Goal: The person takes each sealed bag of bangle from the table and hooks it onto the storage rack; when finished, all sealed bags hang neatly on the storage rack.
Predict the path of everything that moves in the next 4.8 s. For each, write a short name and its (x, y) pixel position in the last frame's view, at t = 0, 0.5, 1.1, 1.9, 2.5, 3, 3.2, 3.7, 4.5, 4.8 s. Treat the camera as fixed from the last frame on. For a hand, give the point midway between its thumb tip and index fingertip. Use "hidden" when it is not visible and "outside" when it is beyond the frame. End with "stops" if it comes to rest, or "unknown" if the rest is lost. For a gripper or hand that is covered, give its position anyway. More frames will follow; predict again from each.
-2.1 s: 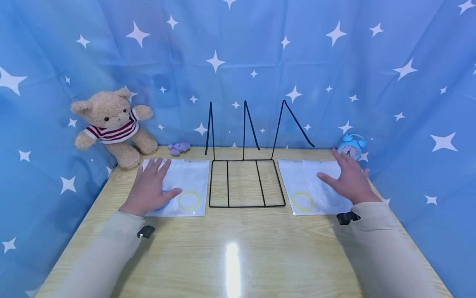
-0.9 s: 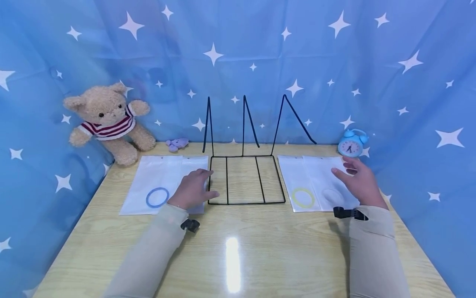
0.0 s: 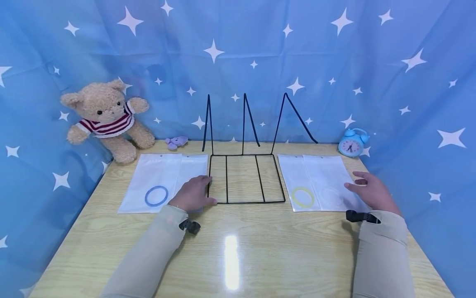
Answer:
sealed bag with white bangle: (329, 181) (329, 181) (331, 181) (331, 181) (329, 171) (330, 161) (329, 160) (329, 161) (332, 168) (326, 167)
right hand: (356, 178) (361, 186) (360, 193) (359, 191) (359, 181) (357, 171) (356, 170) (356, 171) (359, 175) (355, 174)

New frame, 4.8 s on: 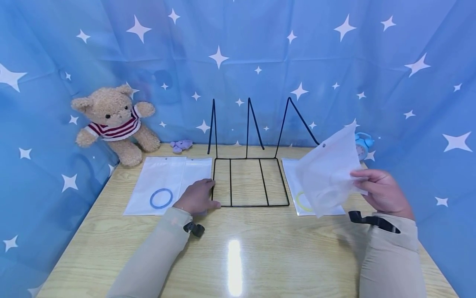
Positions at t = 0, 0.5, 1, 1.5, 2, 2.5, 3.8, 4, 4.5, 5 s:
sealed bag with white bangle: (330, 171) (325, 169) (320, 170) (314, 162) (308, 155) (308, 153) (298, 135) (297, 136) (293, 134) (289, 131)
right hand: (359, 178) (354, 177) (347, 174) (344, 172) (336, 172) (334, 172) (320, 162) (320, 162) (321, 162) (331, 165)

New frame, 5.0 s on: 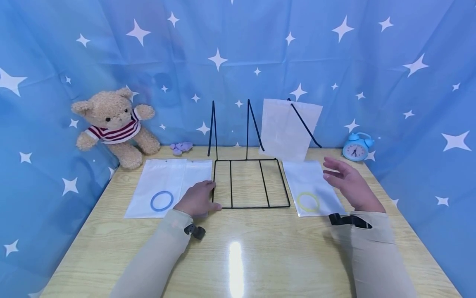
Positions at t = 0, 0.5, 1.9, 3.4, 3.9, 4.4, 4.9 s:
sealed bag with yellow bangle: (310, 187) (310, 187) (311, 186) (318, 170) (333, 155) (343, 150) (362, 141)
right hand: (330, 165) (333, 181) (335, 196) (344, 178) (356, 170) (363, 167) (371, 164)

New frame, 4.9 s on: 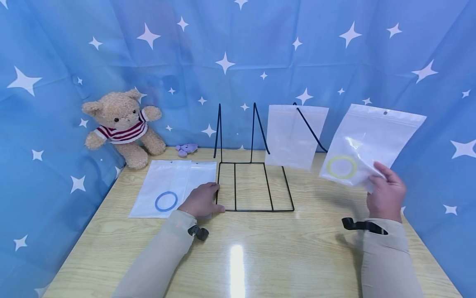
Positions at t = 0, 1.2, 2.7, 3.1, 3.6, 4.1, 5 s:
sealed bag with yellow bangle: (368, 147) (309, 166) (287, 174) (287, 173) (285, 170) (281, 171) (280, 169)
right hand: (377, 170) (339, 178) (324, 187) (324, 185) (318, 182) (314, 186) (311, 187)

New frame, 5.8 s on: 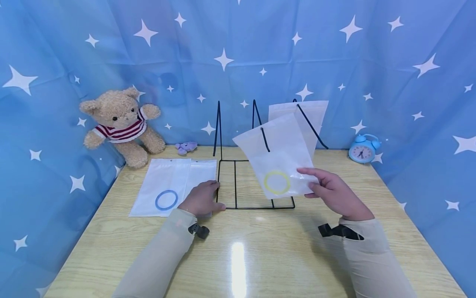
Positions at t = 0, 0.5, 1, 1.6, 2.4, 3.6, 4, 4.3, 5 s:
sealed bag with yellow bangle: (276, 156) (275, 156) (272, 145) (270, 134) (257, 132) stops
left hand: (228, 195) (229, 195) (229, 196) (229, 196) (229, 196) (208, 180) (173, 176) (157, 181) (150, 187)
right hand: (309, 177) (307, 178) (308, 172) (306, 172) (304, 175) (296, 196) stops

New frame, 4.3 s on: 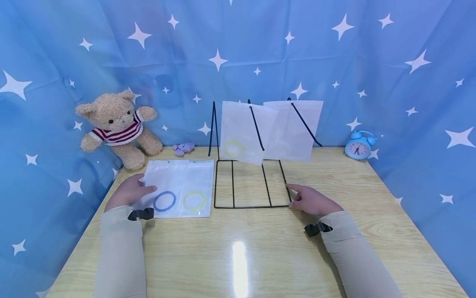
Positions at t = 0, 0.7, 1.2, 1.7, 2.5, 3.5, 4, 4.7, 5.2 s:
sealed bag with blue bangle: (163, 188) (163, 188) (163, 187) (164, 183) (171, 167) (174, 164) (176, 169) (186, 170) (188, 171)
left hand: (155, 182) (148, 188) (150, 191) (153, 182) (159, 166) (153, 163) (158, 166) (166, 167) (167, 167)

